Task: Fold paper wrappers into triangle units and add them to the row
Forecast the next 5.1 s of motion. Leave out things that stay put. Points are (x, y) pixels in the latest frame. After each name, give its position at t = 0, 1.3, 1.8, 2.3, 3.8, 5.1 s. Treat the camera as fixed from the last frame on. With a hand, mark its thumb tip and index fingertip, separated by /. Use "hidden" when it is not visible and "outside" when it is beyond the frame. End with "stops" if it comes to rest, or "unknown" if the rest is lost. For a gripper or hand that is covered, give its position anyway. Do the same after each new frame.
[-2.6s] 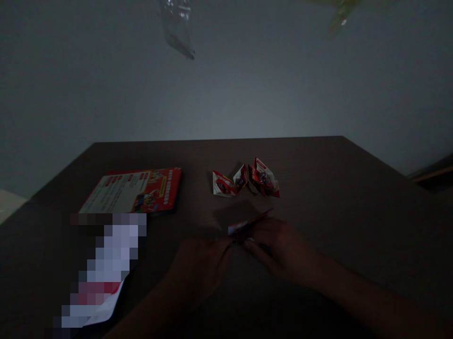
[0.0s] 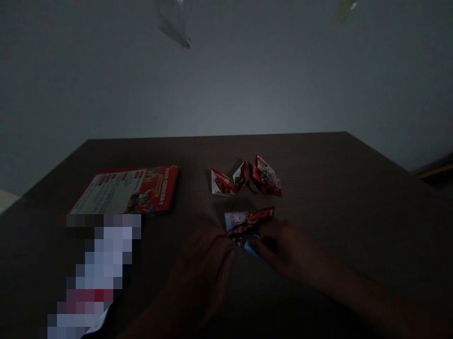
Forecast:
left hand: (229, 252)/(237, 246) (242, 267)/(240, 241) (240, 264)/(240, 239) (242, 266)/(239, 242) (242, 273)/(241, 250) (244, 273)/(249, 250)
right hand: (256, 242)/(265, 253) (253, 232)/(255, 240) (255, 229)/(257, 237) (257, 233)/(260, 240) stops

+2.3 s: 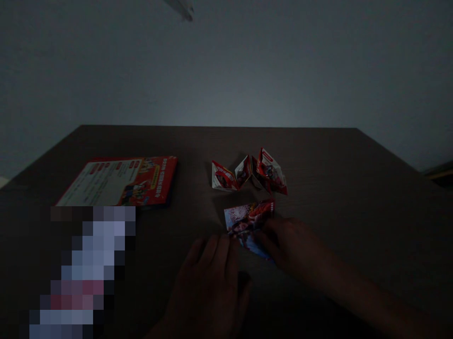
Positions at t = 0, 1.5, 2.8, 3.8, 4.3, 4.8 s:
blue and red printed paper flyer: (248, 225) (247, 226) (246, 226) (250, 228) (252, 232) (255, 236)
left hand: (243, 273)/(241, 244) (244, 281)/(243, 254) (246, 281)/(252, 254) (250, 285)/(247, 255) (249, 289)/(247, 258) (247, 281)/(249, 255)
right hand: (262, 234)/(265, 243) (258, 235)/(264, 247) (259, 234)/(262, 245) (269, 258)/(271, 254) (281, 264)/(281, 265) (269, 233)/(263, 223)

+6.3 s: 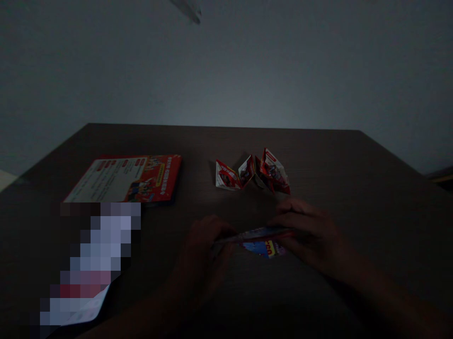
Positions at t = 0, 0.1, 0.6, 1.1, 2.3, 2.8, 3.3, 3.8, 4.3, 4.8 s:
blue and red printed paper flyer: (256, 239) (254, 241) (261, 262) (260, 257) (252, 236) (253, 235) (253, 233) stops
left hand: (227, 242)/(235, 239) (226, 247)/(236, 241) (231, 242)/(237, 239) (231, 246)/(245, 240) (236, 250)/(238, 248) (238, 246)/(231, 247) (239, 243)/(231, 247) (240, 243)/(231, 249) (246, 248)/(231, 244) (245, 247)/(231, 247)
right hand: (275, 233)/(268, 229) (278, 234)/(268, 229) (282, 237)/(269, 237) (273, 247)/(260, 241) (268, 253)/(258, 250) (263, 250)/(258, 241) (263, 245)/(263, 242) stops

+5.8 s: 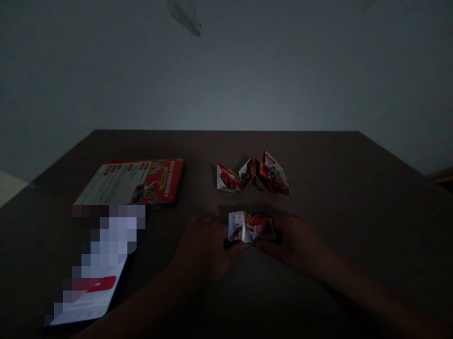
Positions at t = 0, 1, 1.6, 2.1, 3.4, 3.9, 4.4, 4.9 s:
left hand: (240, 243)/(226, 246) (242, 242)/(226, 249) (237, 243)/(223, 245) (232, 244)/(221, 250) (229, 228)/(223, 217) (221, 232)/(228, 219) (223, 233)/(223, 210) (230, 261)/(243, 250)
right hand: (262, 241)/(265, 235) (277, 242)/(277, 246) (257, 245)/(262, 245) (255, 242)/(260, 245) (258, 242)/(261, 242) (268, 236)/(267, 235) (268, 230)/(265, 212) (276, 237)/(270, 237)

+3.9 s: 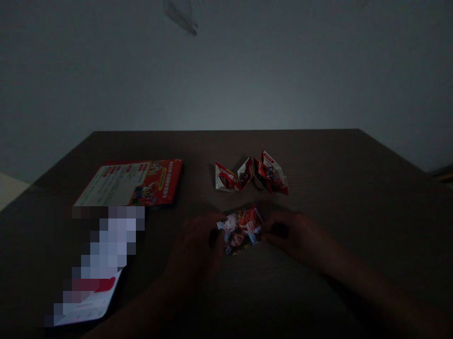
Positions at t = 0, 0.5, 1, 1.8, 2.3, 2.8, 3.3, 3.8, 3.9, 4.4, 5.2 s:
blue and red printed paper flyer: (242, 231) (242, 224) (251, 233) (243, 243) (239, 234) (244, 230) (245, 227) (247, 226) (248, 226) (252, 221) (253, 218)
left hand: (218, 233)/(226, 220) (220, 234)/(220, 211) (227, 263)/(239, 251) (221, 239)/(225, 239) (215, 249)/(228, 244) (222, 249)/(232, 243) (228, 242)/(230, 244) (227, 241)/(228, 243) (226, 240)/(227, 242) (238, 258)/(247, 241) (241, 259)/(246, 234)
right hand: (266, 237)/(265, 236) (265, 231)/(263, 212) (273, 237)/(266, 238) (254, 262)/(238, 245) (246, 268)/(238, 255) (257, 260)/(247, 259) (252, 244)/(248, 251) (253, 239)/(257, 252) (252, 238)/(258, 252) (254, 231)/(258, 246) (257, 230)/(262, 244)

